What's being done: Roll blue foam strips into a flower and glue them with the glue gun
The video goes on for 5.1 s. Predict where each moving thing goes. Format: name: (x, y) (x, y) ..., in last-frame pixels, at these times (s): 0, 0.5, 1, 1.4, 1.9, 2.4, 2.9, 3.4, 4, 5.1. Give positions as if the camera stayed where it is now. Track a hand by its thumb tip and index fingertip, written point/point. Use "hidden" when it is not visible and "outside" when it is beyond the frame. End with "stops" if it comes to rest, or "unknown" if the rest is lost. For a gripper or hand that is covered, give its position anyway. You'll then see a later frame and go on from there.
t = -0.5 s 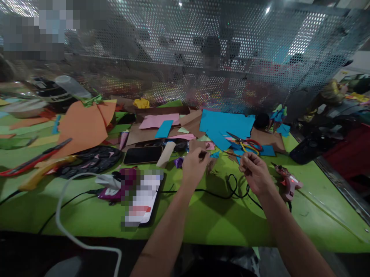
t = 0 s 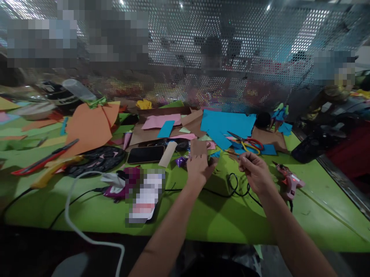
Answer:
rolled blue foam flower: (214, 156) (217, 150) (223, 148) (220, 148) (220, 149) (220, 149) (220, 150) (220, 150) (235, 156) (238, 159)
small thin purple craft piece: (240, 157) (239, 157) (241, 154) (241, 154) (241, 153) (243, 154) (242, 154) (243, 153) (250, 150) (249, 151)
left hand: (215, 162)/(206, 161) (215, 160)/(210, 156) (223, 158)/(215, 153) (222, 159)/(217, 151) (223, 160)/(220, 154) (224, 160)/(220, 152) (224, 161)/(221, 154) (224, 161)/(221, 154) (232, 167)/(231, 163) (236, 170)/(235, 163)
right hand: (240, 158)/(241, 160) (238, 160)/(239, 159) (245, 154)/(239, 156) (240, 159)/(241, 155) (242, 157)/(240, 153) (244, 156)/(244, 156) (246, 154)/(242, 152) (247, 154)/(246, 156) (252, 150)/(253, 148) (251, 151)/(250, 148)

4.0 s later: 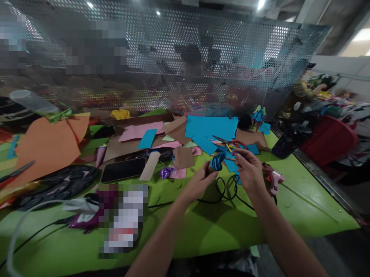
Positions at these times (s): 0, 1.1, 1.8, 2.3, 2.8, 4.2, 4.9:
rolled blue foam flower: (217, 162) (220, 165) stops
left hand: (218, 172)/(217, 168) (221, 175)/(221, 167) (223, 176)/(222, 168) (222, 177)/(221, 177) (221, 178)/(222, 177) (223, 176)/(222, 167) (222, 179)/(222, 177)

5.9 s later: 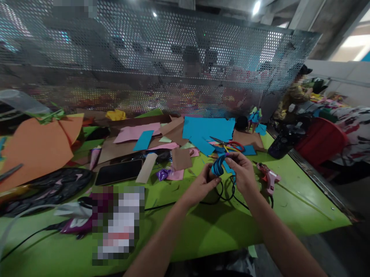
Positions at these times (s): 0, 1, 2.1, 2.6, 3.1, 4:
rolled blue foam flower: (218, 167) (218, 166) (219, 168) (218, 167) (217, 165) (203, 164)
left hand: (222, 178)/(219, 169) (220, 178)/(220, 178) (223, 180)/(220, 169) (222, 179)/(220, 169) (222, 177)/(220, 168) (203, 171)/(199, 172)
right hand: (226, 159)/(227, 156) (228, 159)/(227, 153) (230, 156)/(229, 154) (230, 155)/(228, 152) (227, 157)/(226, 153) (233, 154)/(231, 157)

